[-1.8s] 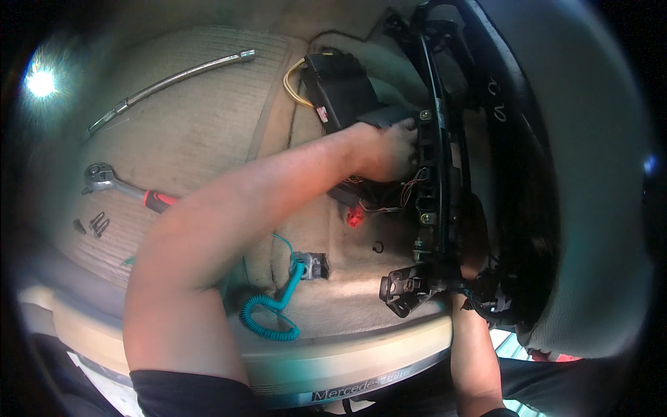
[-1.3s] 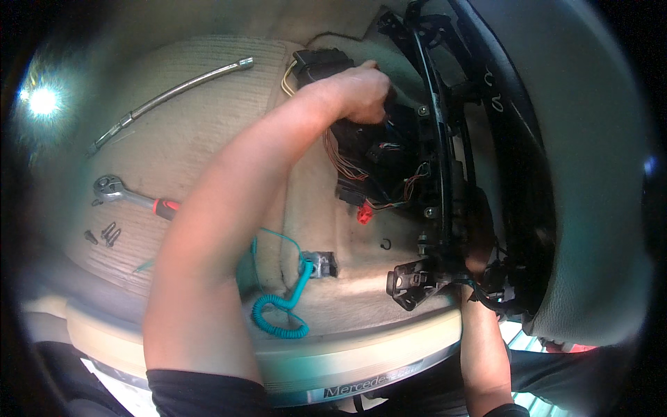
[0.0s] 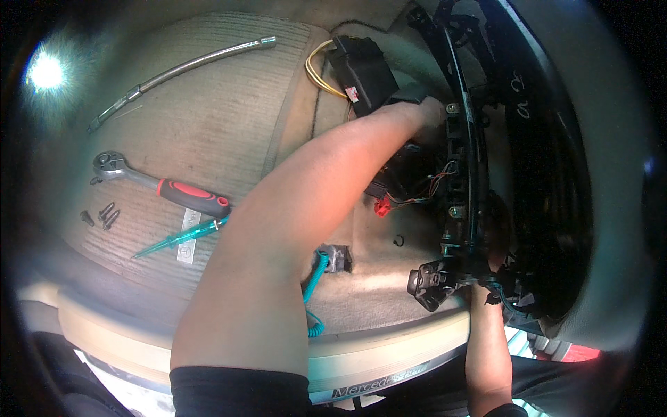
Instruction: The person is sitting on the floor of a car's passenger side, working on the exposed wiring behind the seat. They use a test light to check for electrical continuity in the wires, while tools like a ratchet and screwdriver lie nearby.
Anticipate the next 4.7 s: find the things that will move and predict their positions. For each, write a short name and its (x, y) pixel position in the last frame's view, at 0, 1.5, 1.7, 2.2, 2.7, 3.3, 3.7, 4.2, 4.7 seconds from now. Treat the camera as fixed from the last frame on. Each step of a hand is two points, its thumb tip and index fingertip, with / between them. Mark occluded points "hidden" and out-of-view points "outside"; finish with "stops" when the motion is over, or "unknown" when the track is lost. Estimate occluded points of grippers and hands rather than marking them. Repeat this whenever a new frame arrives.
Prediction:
black plastic fuse box with wiring: (365, 75) (357, 68) (364, 64) (356, 63) (368, 69) (366, 81) (350, 50) (362, 58) (359, 69)
left hand: (416, 125)/(417, 125) (409, 121)/(406, 120) (427, 122)/(420, 123) (421, 111)/(418, 113) (414, 114)/(414, 112) (399, 156)/(400, 151) (389, 83)/(399, 71) (394, 105)/(395, 92) (406, 109)/(403, 99)
right hand: (470, 227)/(487, 202) (466, 222)/(486, 200) (469, 227)/(489, 205) (448, 282)/(463, 259) (319, 189)/(366, 147) (295, 177)/(342, 139) (301, 190)/(349, 144) (348, 225)/(360, 217) (286, 247)/(300, 204)

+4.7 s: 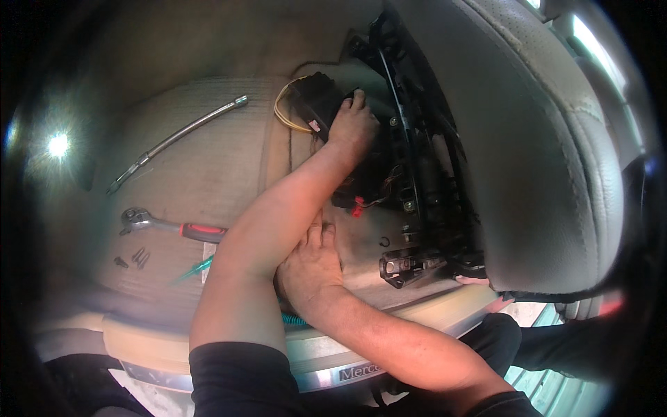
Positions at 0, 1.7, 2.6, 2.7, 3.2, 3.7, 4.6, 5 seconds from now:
black plastic fuse box with wiring: (323, 104) (330, 103) (327, 102) (325, 99) (323, 94) (325, 104) (313, 127) (319, 129)
left hand: (369, 128)/(366, 120) (377, 135)/(372, 121) (367, 133)/(375, 119) (363, 130)/(370, 119) (358, 128)/(355, 129) (368, 144)/(383, 127) (320, 163)/(307, 164) (302, 172)/(299, 161)
right hand: (288, 262)/(293, 227) (286, 272)/(292, 222) (283, 271)/(296, 222) (284, 270)/(298, 221) (289, 261)/(298, 219) (283, 233)/(303, 202) (308, 202)/(340, 159) (281, 211)/(320, 159)

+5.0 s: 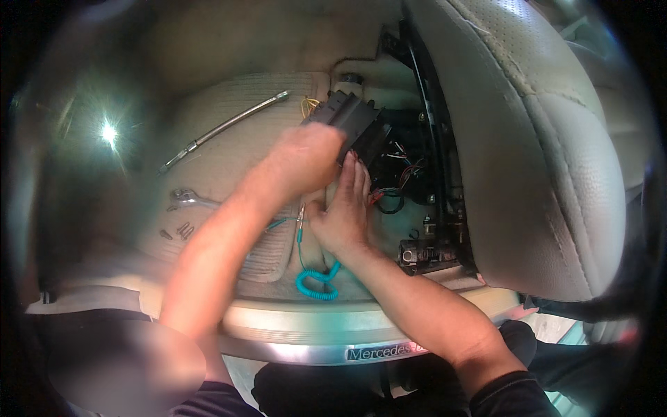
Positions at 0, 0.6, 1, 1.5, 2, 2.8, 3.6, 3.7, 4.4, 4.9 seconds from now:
black plastic fuse box with wiring: (352, 123) (350, 126) (337, 117) (341, 113) (358, 111) (349, 117) stops
teal test light with coiled lead: (228, 242) (228, 242) (228, 242) (228, 242) (238, 231) (249, 218) (233, 175) stops
left hand: (336, 163)/(334, 153) (380, 188)/(397, 165) (381, 130)/(367, 124) (363, 147)/(356, 139) (352, 149)/(343, 132) (231, 227)/(228, 216) (302, 221)/(304, 222) (302, 222)/(303, 223) (299, 220)/(309, 209) (317, 244)/(321, 234)
right hand: (316, 198)/(354, 151) (295, 215)/(330, 163) (304, 202)/(338, 160) (325, 196)/(352, 157) (329, 189)/(350, 149) (343, 181)/(354, 141) (347, 176)/(352, 140) stops

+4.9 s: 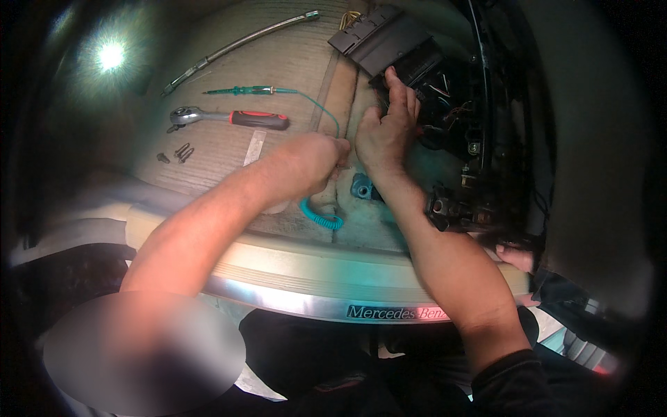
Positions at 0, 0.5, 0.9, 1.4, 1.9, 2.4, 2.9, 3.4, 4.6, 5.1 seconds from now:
black plastic fuse box with wiring: (388, 46) (386, 45) (385, 46) (385, 46) (386, 46) (386, 47) (384, 46) (392, 28) (387, 38) (386, 36)
teal test light with coiled lead: (246, 91) (246, 91) (246, 91) (246, 91) (246, 91) (246, 91) (255, 89) (406, 53) (409, 68) (407, 70)
left hand: (331, 177)/(338, 166) (344, 192)/(346, 191) (347, 190)/(344, 189) (346, 194)/(348, 188) (350, 194)/(345, 188) (340, 174)/(335, 163) (240, 95)/(254, 85) (398, 61)/(403, 47) (404, 74)/(407, 59) (403, 73)/(402, 59)
right hand: (379, 109)/(389, 69) (376, 108)/(386, 68) (376, 109)/(386, 69) (374, 108)/(386, 70) (375, 110)/(387, 70) (378, 110)/(386, 71) (375, 112)/(381, 73) (369, 106)/(379, 74) (350, 100)/(381, 77) (349, 101)/(377, 78)

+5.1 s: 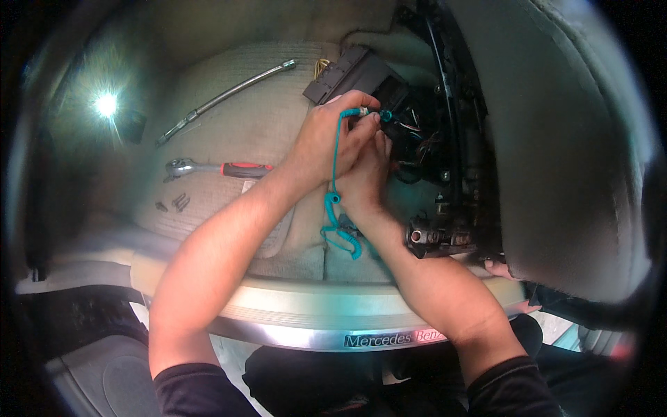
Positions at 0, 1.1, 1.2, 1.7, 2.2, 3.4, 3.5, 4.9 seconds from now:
right hand: (330, 147)/(353, 122) (333, 150)/(352, 125) (333, 150)/(352, 124) (342, 150)/(356, 126) (349, 156)/(355, 128) (340, 149)/(356, 126) stops

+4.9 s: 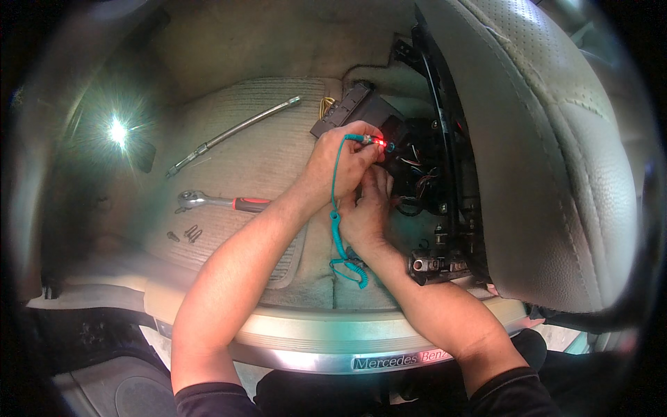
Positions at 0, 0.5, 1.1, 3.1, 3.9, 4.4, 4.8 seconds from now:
left hand: (375, 147)/(378, 138) (375, 148)/(377, 138) (376, 151)/(376, 137) (380, 162)/(381, 145) stops

